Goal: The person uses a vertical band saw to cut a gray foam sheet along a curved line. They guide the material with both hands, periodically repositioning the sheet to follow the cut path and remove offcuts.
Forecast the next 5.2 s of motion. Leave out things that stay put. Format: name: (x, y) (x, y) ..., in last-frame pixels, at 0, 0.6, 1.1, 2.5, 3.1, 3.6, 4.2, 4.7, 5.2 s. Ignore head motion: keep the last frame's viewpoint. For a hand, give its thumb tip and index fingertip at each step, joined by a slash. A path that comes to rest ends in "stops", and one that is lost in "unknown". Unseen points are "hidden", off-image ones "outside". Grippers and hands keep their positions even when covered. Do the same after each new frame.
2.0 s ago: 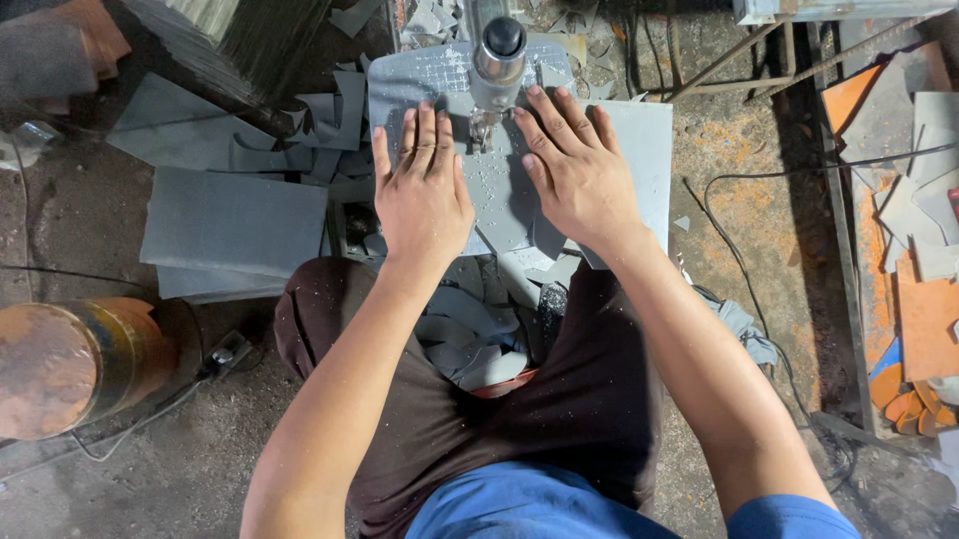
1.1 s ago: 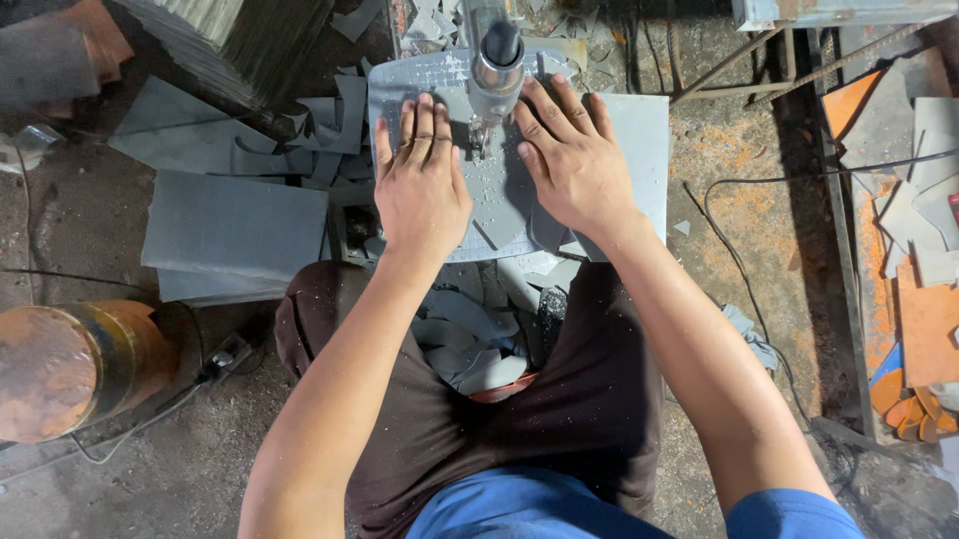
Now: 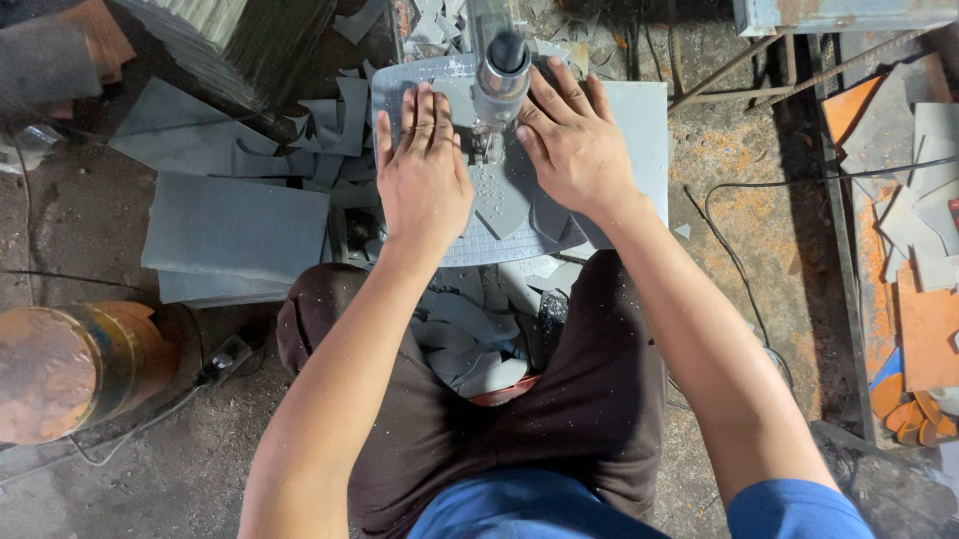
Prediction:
gray foam sheet: (574, 156) (572, 146) (552, 139) (560, 114) (557, 101) (559, 95) (555, 89) (555, 87) (587, 86)
left hand: (449, 141)/(438, 98) (451, 134)/(436, 87) (444, 150)/(422, 93) (460, 169)/(431, 109) (447, 163)/(434, 103) (450, 160)/(433, 103) (446, 151)/(429, 94) (446, 141)/(429, 85) (436, 146)/(421, 88)
right hand: (524, 131)/(511, 87) (524, 122)/(515, 87) (539, 159)/(552, 112) (531, 141)/(538, 87) (531, 122)/(531, 67) (529, 117)/(523, 64) (528, 111)/(519, 59) (530, 107)/(521, 63) (536, 105)/(541, 53)

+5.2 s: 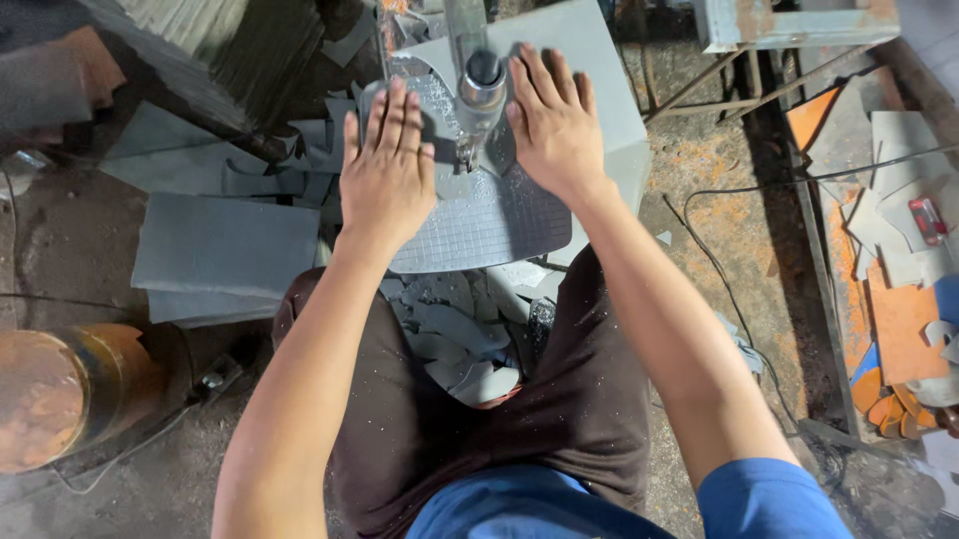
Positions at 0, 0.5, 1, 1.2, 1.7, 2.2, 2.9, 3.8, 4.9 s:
gray foam sheet: (562, 87) (567, 190) (571, 245) (529, 272) (384, 224) (379, 199) (378, 176) (377, 154) (382, 139)
curved gray foam piece: (405, 142) (450, 274) hidden hidden hidden hidden hidden hidden hidden
left hand: (423, 144)/(408, 90) (461, 288)/(441, 231) (487, 321)/(481, 283) (483, 295)/(452, 256) (416, 177)/(386, 129) (415, 157)/(405, 110) (421, 139)/(422, 94) (423, 121)/(436, 81) (425, 111)/(442, 71)
right hand: (516, 106)/(519, 58) (520, 208)/(546, 159) (511, 247)/(535, 194) (510, 258)/(524, 215) (461, 308)/(464, 261) (510, 216)/(511, 203) (508, 215)/(509, 207) (500, 215)/(504, 209) (497, 208)/(504, 205)

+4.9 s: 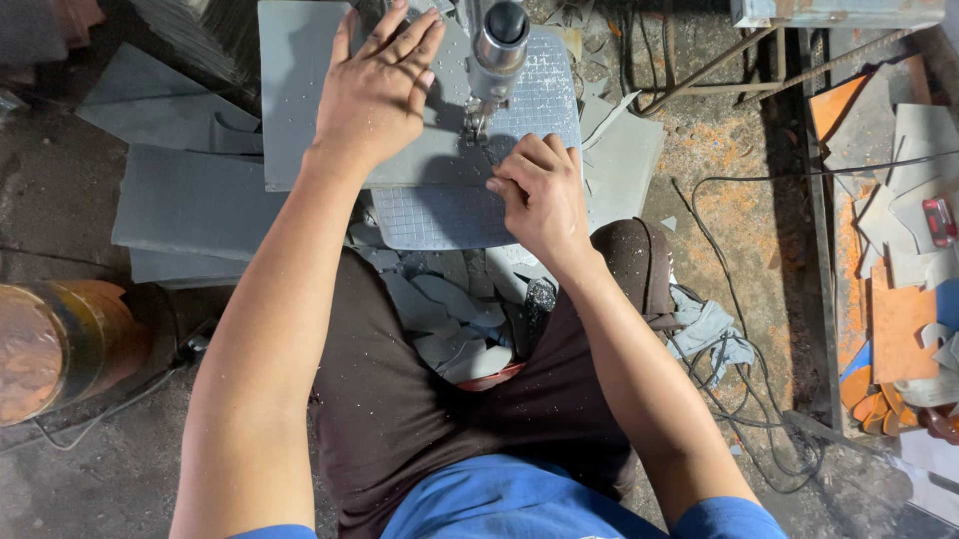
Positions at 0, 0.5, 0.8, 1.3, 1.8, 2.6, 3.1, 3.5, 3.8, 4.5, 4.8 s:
gray foam sheet: (372, 102) (369, 103) (354, 105) (364, 89) (361, 89) (355, 92) (347, 113) (333, 155) (338, 170) (348, 188) (347, 187)
left hand: (420, 73)/(439, 28) (416, 66)/(434, 20) (424, 87)/(437, 36) (424, 92)/(449, 56) (419, 92)/(443, 51) (415, 87)/(435, 46) (407, 95)/(418, 48) (401, 117)/(390, 67) (426, 192)/(405, 115) (452, 202)/(413, 125) (454, 196)/(409, 122)
right hand: (493, 183)/(500, 179) (493, 185)/(497, 162) (469, 222)/(500, 174) (465, 216)/(493, 167) (462, 209)/(493, 164) (466, 202)/(492, 156) (480, 190)/(493, 151) (498, 181)/(496, 133) (499, 175)/(494, 126) (502, 161)/(492, 111) (500, 156)/(493, 110)

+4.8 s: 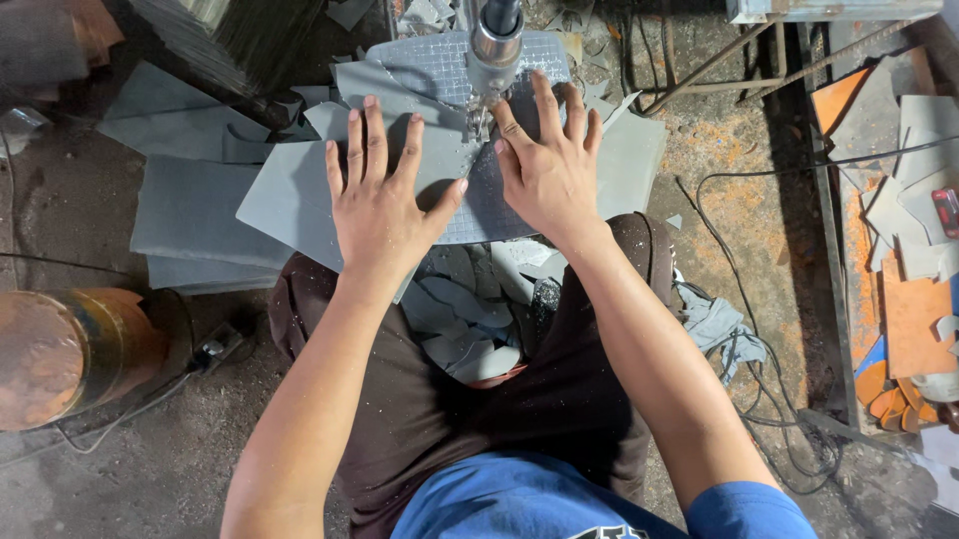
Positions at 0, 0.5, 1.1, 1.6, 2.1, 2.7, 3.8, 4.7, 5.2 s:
gray foam sheet: (355, 180) (353, 173) (349, 163) (345, 170) (478, 242) (499, 246) (498, 236) (503, 227) (506, 219)
small gray foam offcut: hidden hidden (514, 102) (530, 83) stops
left hand: (459, 187)/(415, 114) (459, 177)/(415, 105) (460, 169)/(415, 97) (451, 166)/(410, 97) (476, 259)/(449, 206) (452, 224)/(459, 188) (447, 201)/(457, 179) (451, 194)/(460, 173) (450, 190)/(458, 166)
right hand: (504, 146)/(496, 102) (503, 140)/(496, 97) (503, 134)/(498, 101) (518, 116)/(536, 64) (519, 231)/(516, 183) (526, 232)/(529, 184) (531, 222)/(534, 174) (525, 224)/(534, 177) (529, 212)/(536, 164)

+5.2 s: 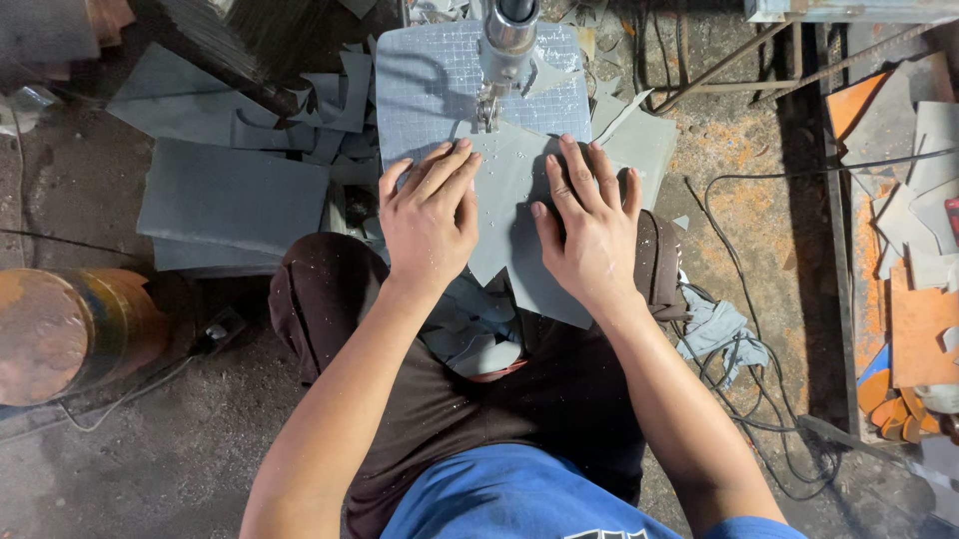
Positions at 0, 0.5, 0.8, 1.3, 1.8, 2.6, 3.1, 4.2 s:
gray foam sheet: (520, 214) (520, 210) (519, 205) (519, 201) (517, 196) (517, 190) (518, 185) (532, 158)
left hand: (465, 183)/(475, 159) (464, 178)/(473, 152) (464, 172)/(471, 147) (459, 164)/(461, 127) (461, 156)/(461, 117) (461, 146)/(460, 107) (461, 140)/(460, 100) (459, 128)/(456, 85)
right hand: (543, 209)/(553, 160) (542, 201)/(555, 153) (541, 195)/(553, 148) (540, 188)/(553, 142) (537, 184)/(553, 138) (536, 177)/(553, 133) (538, 171)/(552, 128) (542, 138)/(549, 97)

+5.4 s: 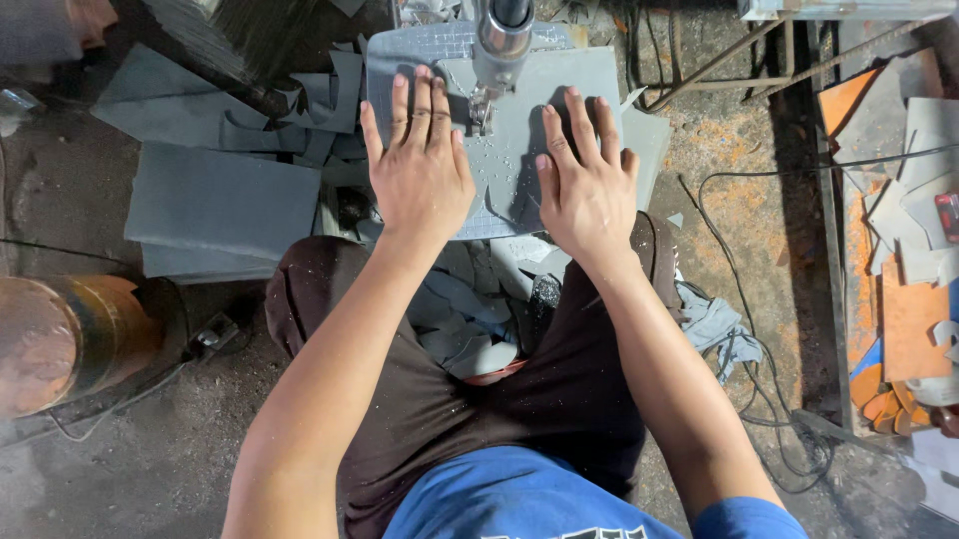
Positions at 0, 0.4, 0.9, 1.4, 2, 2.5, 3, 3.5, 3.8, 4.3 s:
gray foam sheet: (527, 135) (529, 127) (530, 128) (531, 124) (534, 119) (535, 112) (537, 104) (543, 96) (548, 90) (573, 160)
curved gray foam piece: hidden hidden hidden hidden hidden hidden hidden (430, 111) (430, 107) (448, 241)
left hand: (455, 134)/(434, 80) (454, 132)/(429, 78) (451, 128)/(429, 76) (448, 123)/(429, 70) (447, 113)/(431, 63) (443, 106)/(429, 55) (439, 101)/(427, 50) (439, 98)/(422, 45) (439, 91)/(419, 40) (454, 235)/(438, 180)
right hand: (546, 159)/(549, 107) (547, 156)/(549, 101) (546, 147)/(547, 98) (545, 142)/(546, 93) (546, 137)/(548, 87) (546, 128)/(548, 79) (546, 117)/(547, 69) (544, 108)/(544, 61) (545, 103)/(545, 55) (548, 190)/(579, 147)

